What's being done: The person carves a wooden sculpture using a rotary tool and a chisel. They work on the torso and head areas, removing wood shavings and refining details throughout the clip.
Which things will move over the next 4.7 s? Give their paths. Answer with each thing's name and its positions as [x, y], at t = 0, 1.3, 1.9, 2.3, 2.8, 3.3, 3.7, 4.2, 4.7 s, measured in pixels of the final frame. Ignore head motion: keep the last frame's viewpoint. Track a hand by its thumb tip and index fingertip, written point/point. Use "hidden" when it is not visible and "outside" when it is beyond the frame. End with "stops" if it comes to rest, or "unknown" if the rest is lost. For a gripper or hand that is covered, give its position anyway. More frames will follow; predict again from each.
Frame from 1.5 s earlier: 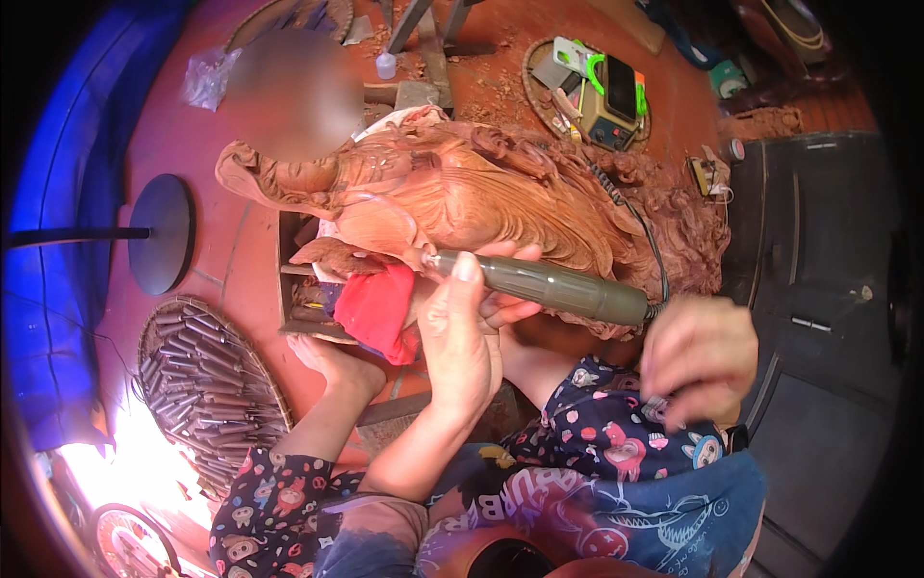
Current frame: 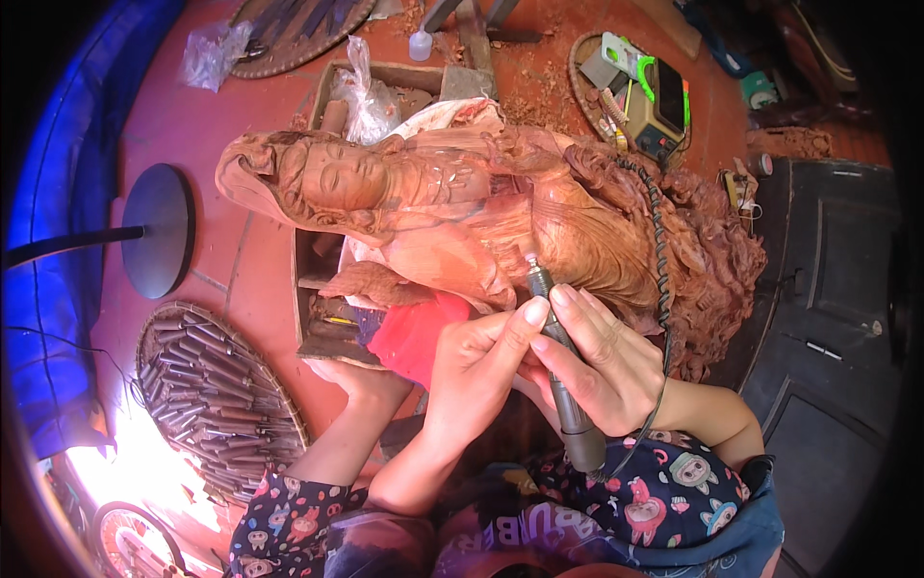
grey-green corded rotary tool: [563, 368] [563, 370] [547, 366] [543, 357] [545, 360] [538, 360] [532, 360] [545, 349] [540, 352]
left hand: [530, 304]/[555, 345] [526, 303]/[551, 335] [512, 304]/[541, 330] [518, 281]/[537, 314] [520, 283]/[537, 323] [506, 286]/[527, 324] [495, 284]/[518, 329] [516, 271]/[535, 316] [513, 279]/[534, 319]
right hand: [548, 365]/[538, 332] [542, 362]/[536, 326] [533, 360]/[523, 327] [533, 346]/[523, 305] [533, 348]/[524, 304] [526, 348]/[514, 307] [521, 350]/[508, 308] [530, 340]/[525, 293] [527, 340]/[520, 296]

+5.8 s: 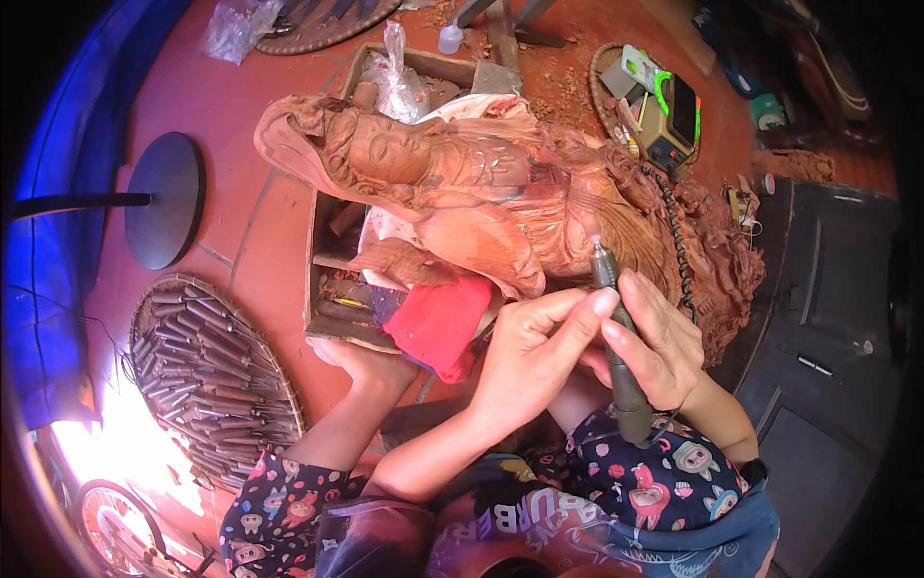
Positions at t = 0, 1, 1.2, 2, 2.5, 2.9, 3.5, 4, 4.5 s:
grey-green corded rotary tool: [619, 347] [553, 387] [487, 383] [459, 340] [449, 319] [452, 320] [457, 326] [451, 318] [444, 328]
left hand: [601, 293]/[620, 321] [511, 330]/[499, 319] [467, 301]/[443, 291] [453, 276]/[437, 269] [462, 274]/[457, 282] [451, 276]/[455, 296] [486, 301]/[469, 273] [467, 299]/[449, 253] [463, 283]/[443, 245]
right hand: [586, 354]/[603, 319] [540, 409]/[536, 397] [465, 427]/[458, 410] [407, 358]/[419, 349] [399, 341]/[416, 332] [407, 343]/[420, 334] [410, 339]/[433, 331] [382, 350]/[422, 342] [362, 363]/[408, 347]

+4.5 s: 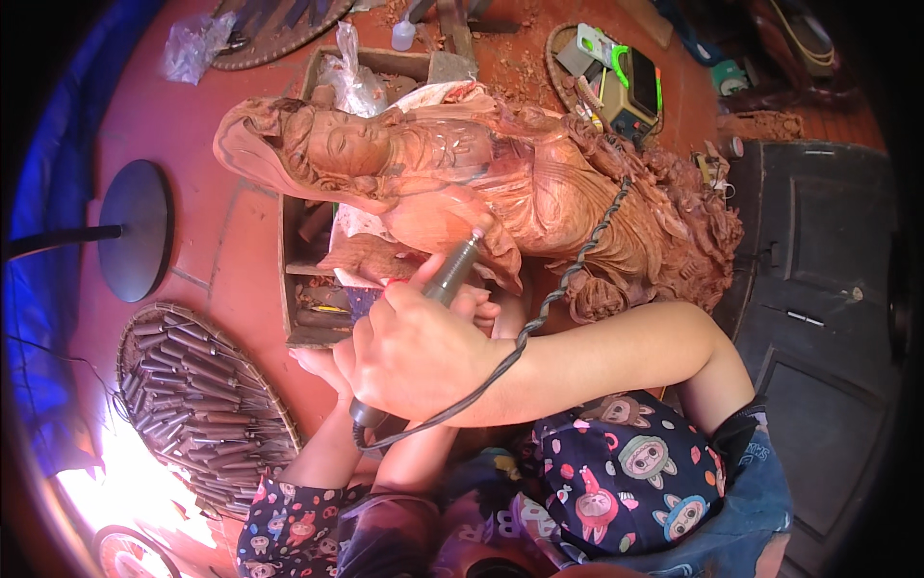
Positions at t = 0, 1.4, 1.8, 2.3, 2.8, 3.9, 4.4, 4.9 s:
grey-green corded rotary tool: [423, 321] [478, 410] [622, 364] [603, 322] [588, 323] [569, 329] [606, 347] [459, 330]
left hand: [436, 271]/[412, 236] [439, 319]/[436, 313] [554, 330]/[581, 293] [560, 299]/[582, 239] [551, 305]/[568, 247] [545, 300]/[558, 255] [563, 316]/[579, 279] [415, 232]/[381, 194]
right hand: [344, 367]/[389, 345] [542, 426]/[514, 415] [591, 442]/[641, 302] [566, 319]/[580, 293] [557, 324]/[564, 293] [540, 332]/[543, 303] [576, 375]/[593, 329] [682, 131]/[690, 133]

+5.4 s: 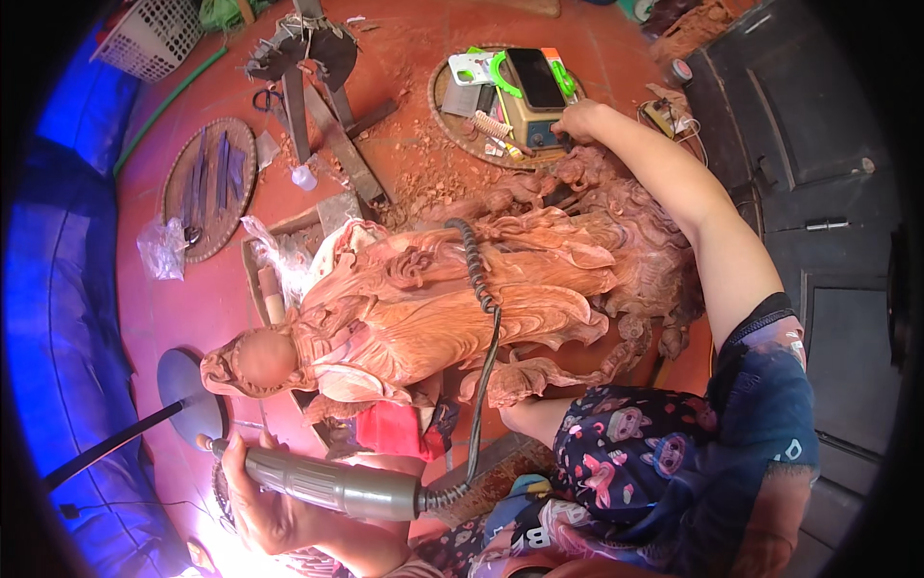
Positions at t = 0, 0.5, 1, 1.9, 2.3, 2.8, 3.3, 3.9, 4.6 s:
grey-green corded rotary tool: [321, 483] [333, 481] [285, 186] [369, 2] outside outside outside [485, 106] [471, 122]
left hand: [269, 443]/[221, 437] [266, 438]/[229, 444] [208, 230]/[185, 171] [239, 418]/[218, 384] [218, 410]/[198, 370] [448, 231]/[462, 210] [307, 123]/[333, 59] [248, 296]/[247, 218] [233, 365]/[229, 313]
right hand: [584, 138]/[562, 136] [574, 138]/[560, 135] [322, 116]/[298, 181] outside unknown

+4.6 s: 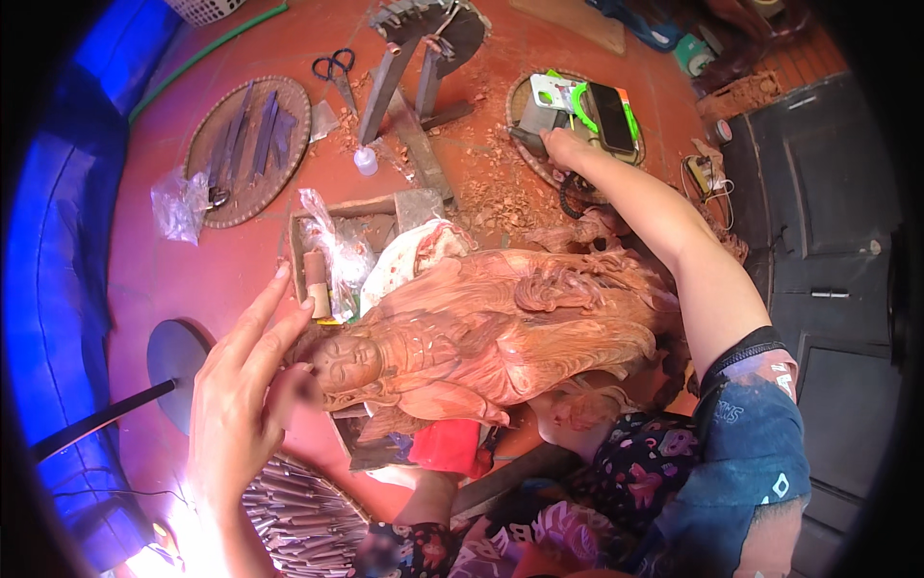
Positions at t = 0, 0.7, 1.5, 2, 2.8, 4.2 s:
grey-green corded rotary tool: [534, 143] [540, 163] stops
left hand: [292, 369]/[302, 306] [275, 428]/[269, 393] [427, 473]/[423, 455] [406, 462]/[407, 446] [335, 489]/[334, 477] [393, 506]/[396, 504]
right hand: [551, 159]/[546, 139] [631, 186]/[616, 145] [624, 344]/[627, 286] [727, 348]/[732, 345] [547, 362]/[550, 355] [743, 371]/[748, 333]

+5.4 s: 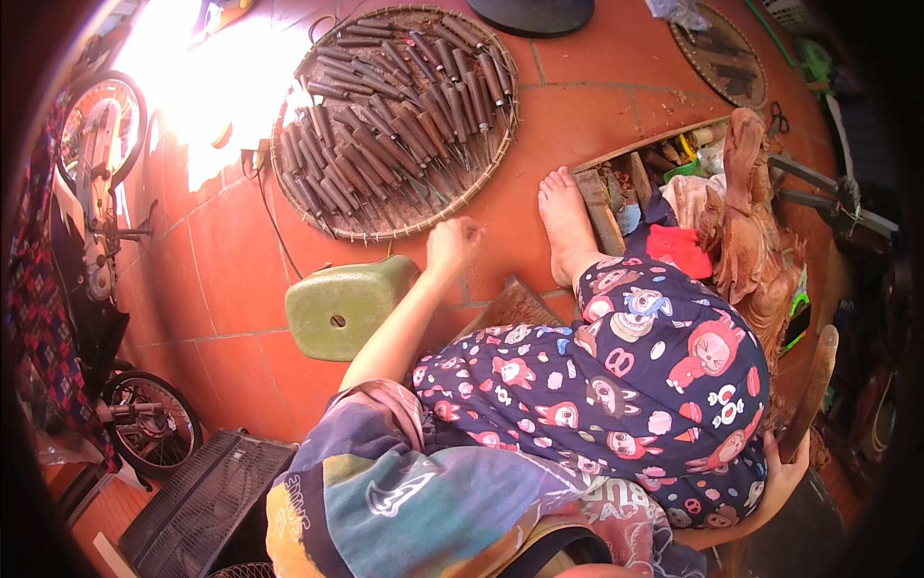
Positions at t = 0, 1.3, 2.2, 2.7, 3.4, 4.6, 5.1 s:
long flat wooden mallet: [808, 397] [810, 393] [781, 391] [829, 378] [796, 331] [782, 352] [778, 351]
wooden-handled chisel: hidden hidden hidden [578, 10] [750, 208] [734, 231] [732, 235]
left hand: [481, 231]/[476, 229] [425, 262]/[416, 259] [443, 135]/[427, 144] [599, 77]/[574, 60] [755, 260]/[761, 248] [742, 261]/[756, 252] [741, 263]/[756, 254]
right hand: [771, 436]/[789, 419] [772, 432]/[788, 416] [755, 439]/[775, 419] [786, 419]/[802, 400] [769, 377]/[771, 369] [750, 382]/[758, 369] [747, 383]/[755, 369]

